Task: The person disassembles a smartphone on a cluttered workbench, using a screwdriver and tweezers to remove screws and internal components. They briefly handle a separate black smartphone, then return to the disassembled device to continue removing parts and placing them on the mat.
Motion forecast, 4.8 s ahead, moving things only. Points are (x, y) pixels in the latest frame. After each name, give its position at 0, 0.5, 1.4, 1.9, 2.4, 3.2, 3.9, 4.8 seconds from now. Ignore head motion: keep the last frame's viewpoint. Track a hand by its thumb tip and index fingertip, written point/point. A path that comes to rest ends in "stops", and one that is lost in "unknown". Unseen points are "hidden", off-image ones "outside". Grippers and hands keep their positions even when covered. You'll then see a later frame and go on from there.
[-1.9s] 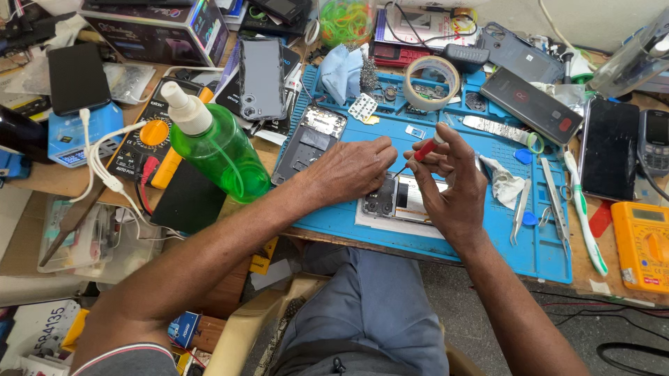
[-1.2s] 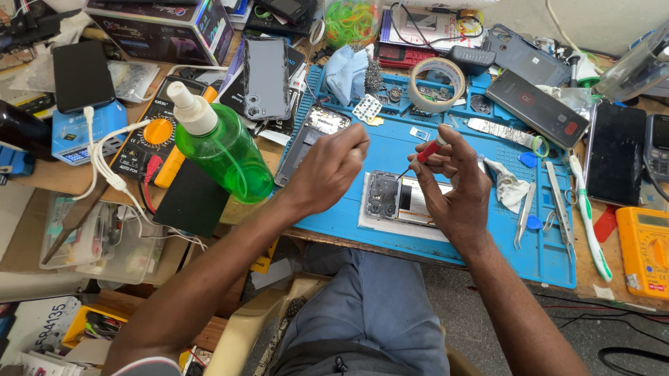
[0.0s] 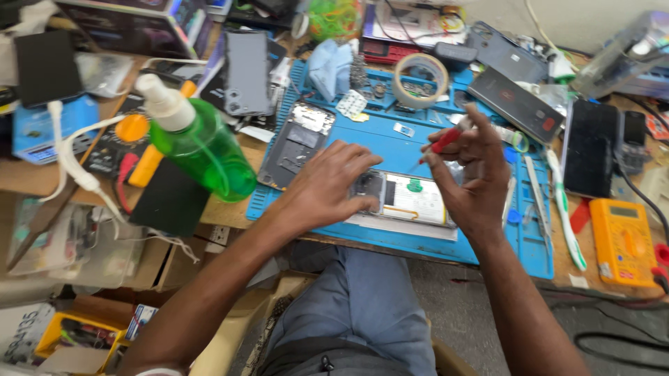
red-handled precision screwdriver: (441, 143) (505, 201) stops
opened smartphone with exposed battery: (402, 198) (409, 195) (418, 169) (419, 162) (415, 151) (398, 153) (392, 159) (393, 160)
left hand: (372, 206)/(375, 160) (368, 214)/(370, 165) (380, 154)/(371, 128) (399, 141)/(403, 124) (378, 117)/(429, 122) (367, 112)/(425, 124) (361, 118)/(421, 138) (361, 121)/(418, 140)
right hand: (428, 155)/(470, 107) (436, 233)/(437, 194) (438, 183)/(428, 170) (435, 182)/(451, 158) (440, 170)/(461, 143) (469, 169)/(471, 129) (469, 180)/(484, 150) (563, 158)/(592, 117)

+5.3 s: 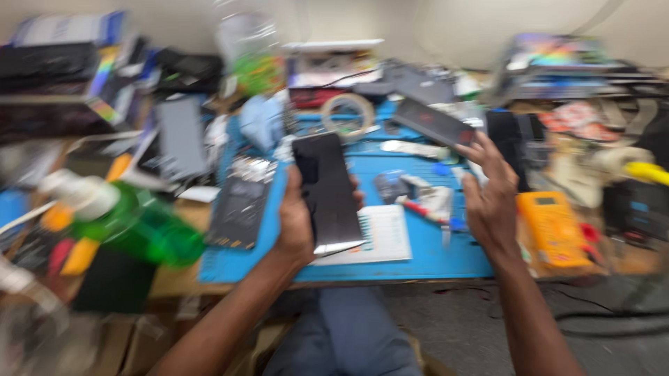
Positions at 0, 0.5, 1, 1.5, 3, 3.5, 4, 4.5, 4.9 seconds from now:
red-handled precision screwdriver: (423, 213) (423, 213) (423, 213) (423, 213) (450, 166) (437, 166) hidden hidden hidden
opened smartphone with exposed battery: (327, 194) (323, 192) (351, 174) (345, 229) stops
white multi-head charging cable: (16, 280) (16, 280) (16, 280) (16, 280) (16, 280) (16, 280) (16, 280) (16, 280) outside
left hand: (286, 167)/(347, 172) (280, 163)/(344, 174) (261, 148)/(295, 110) (313, 259)/(305, 208) (333, 180)/(350, 168) (332, 207)/(338, 183) outside outside outside
right hand: (467, 177)/(481, 133) (408, 210)/(412, 171) (390, 200)/(388, 180) (377, 259)/(361, 243) (441, 172)/(499, 146) (427, 175)/(450, 154) (339, 187)/(342, 167) (343, 203)/(343, 186) (311, 212)/(309, 200)

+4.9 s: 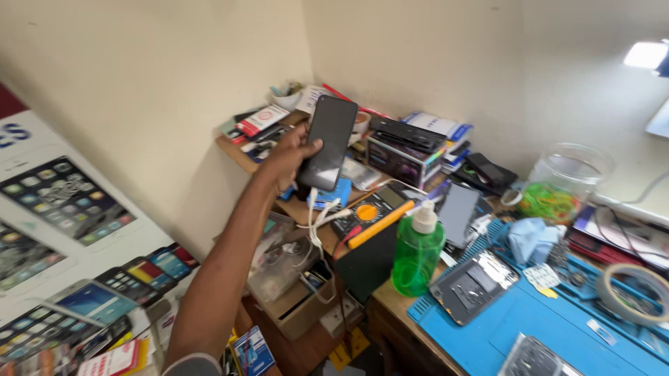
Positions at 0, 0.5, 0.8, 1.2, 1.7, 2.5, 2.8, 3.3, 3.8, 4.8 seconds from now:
red-handled precision screwdriver: hidden (411, 294) (407, 295) (408, 292) (408, 294) (398, 300) (395, 304) (396, 304) (433, 330) outside
black smartphone in a case: (327, 143) (354, 259) (374, 286) (374, 284) (376, 283) (369, 280) (362, 284) (368, 285) (341, 185) (321, 141)
white multi-head charging cable: (315, 228) (354, 353) outside outside (349, 371) outside (358, 375) outside (321, 281) (315, 212)
left hand: (322, 142)/(324, 129) (344, 251)/(358, 233) (362, 272)/(378, 258) (364, 274)/(379, 259) (367, 274)/(377, 262) (358, 266)/(364, 245) (365, 266)/(366, 247) (346, 256)/(362, 247) (328, 204)/(329, 198) (334, 169)/(333, 161)
right hand: (523, 349)/(531, 338) (399, 311)/(395, 300) (395, 297)/(391, 290) (396, 295)/(394, 290) (403, 298)/(398, 294) (384, 317)/(383, 308) (378, 320)/(378, 313) (382, 320)/(384, 312) (412, 347)/(415, 323) (563, 352)/(617, 341)

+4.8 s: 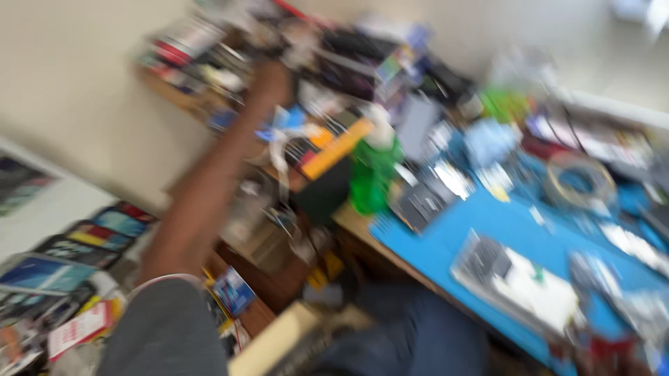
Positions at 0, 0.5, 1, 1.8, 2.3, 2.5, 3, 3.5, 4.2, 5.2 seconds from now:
red-handled precision screwdriver: (606, 350) (570, 280) (557, 272) (541, 263) (549, 259) (548, 264) (592, 263) (613, 258) (634, 260) (522, 254)
opened smartphone with exposed battery: (520, 282) (520, 282) (522, 304) (521, 327) (521, 327) (521, 327) (521, 327) (521, 327) (521, 327) (515, 310)
black smartphone in a case: (286, 89) (327, 115) stops
left hand: (305, 120)/(302, 112) (461, 302)/(483, 241) (482, 318)/(495, 256) (494, 307)/(508, 250) (540, 287)/(552, 240) (518, 276)/(551, 239) (517, 275)/(523, 267) (539, 267)/(544, 262) (522, 251)/(534, 241) (472, 316)/(491, 247)
right hand: (535, 277)/(585, 261) (550, 283)/(603, 263) (540, 277)/(580, 248) (527, 275)/(551, 235) (525, 276)/(557, 232) (528, 280)/(560, 231) (577, 266)/(640, 238) (597, 257)/(662, 238) (613, 260)/outside (511, 264)/(533, 228)

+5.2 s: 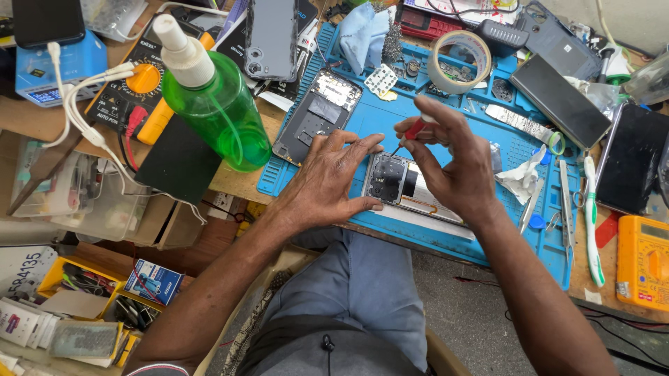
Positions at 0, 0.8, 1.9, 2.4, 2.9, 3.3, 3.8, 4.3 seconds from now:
red-handled precision screwdriver: (412, 133) (419, 130) (422, 131) (427, 132) (423, 134) (435, 128) (471, 121) (563, 113)
left hand: (380, 212)/(381, 132) (411, 139)/(420, 89) (412, 151)/(422, 94) (412, 151)/(426, 106) (394, 144)/(413, 114) (396, 137)/(404, 127) (414, 153)/(407, 146) (447, 106)/(455, 111)
right hand: (403, 145)/(419, 98) (410, 141)/(421, 92) (413, 146)/(423, 101) (415, 143)/(422, 94) (417, 151)/(429, 91) (421, 146)/(453, 76) (450, 132)/(522, 75) (537, 116)/(633, 90)

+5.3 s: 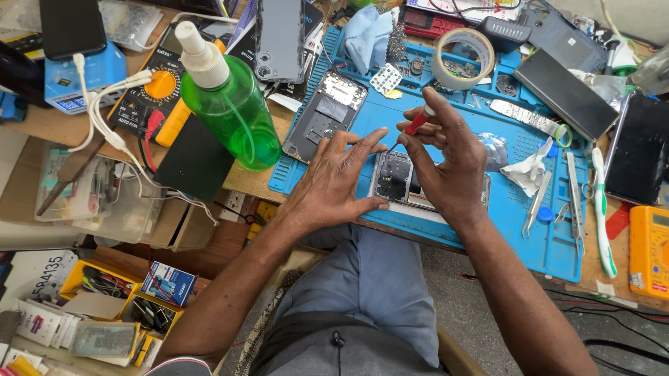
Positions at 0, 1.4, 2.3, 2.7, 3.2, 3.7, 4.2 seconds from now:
red-handled precision screwdriver: (414, 126) (409, 122) (414, 123) (420, 122) (436, 116) (555, 119) (493, 134)
left hand: (386, 210)/(384, 127) (410, 141)/(413, 97) (404, 147)/(414, 97) (376, 141)/(387, 128) (389, 151)/(389, 143) (436, 114)/(436, 120) (384, 174)/(400, 122)
right hand: (402, 140)/(428, 90) (399, 139)/(404, 90) (412, 134)/(415, 84) (410, 138)/(432, 70) (425, 128)/(471, 60) (535, 118)/(629, 89) (474, 141)/(540, 103)

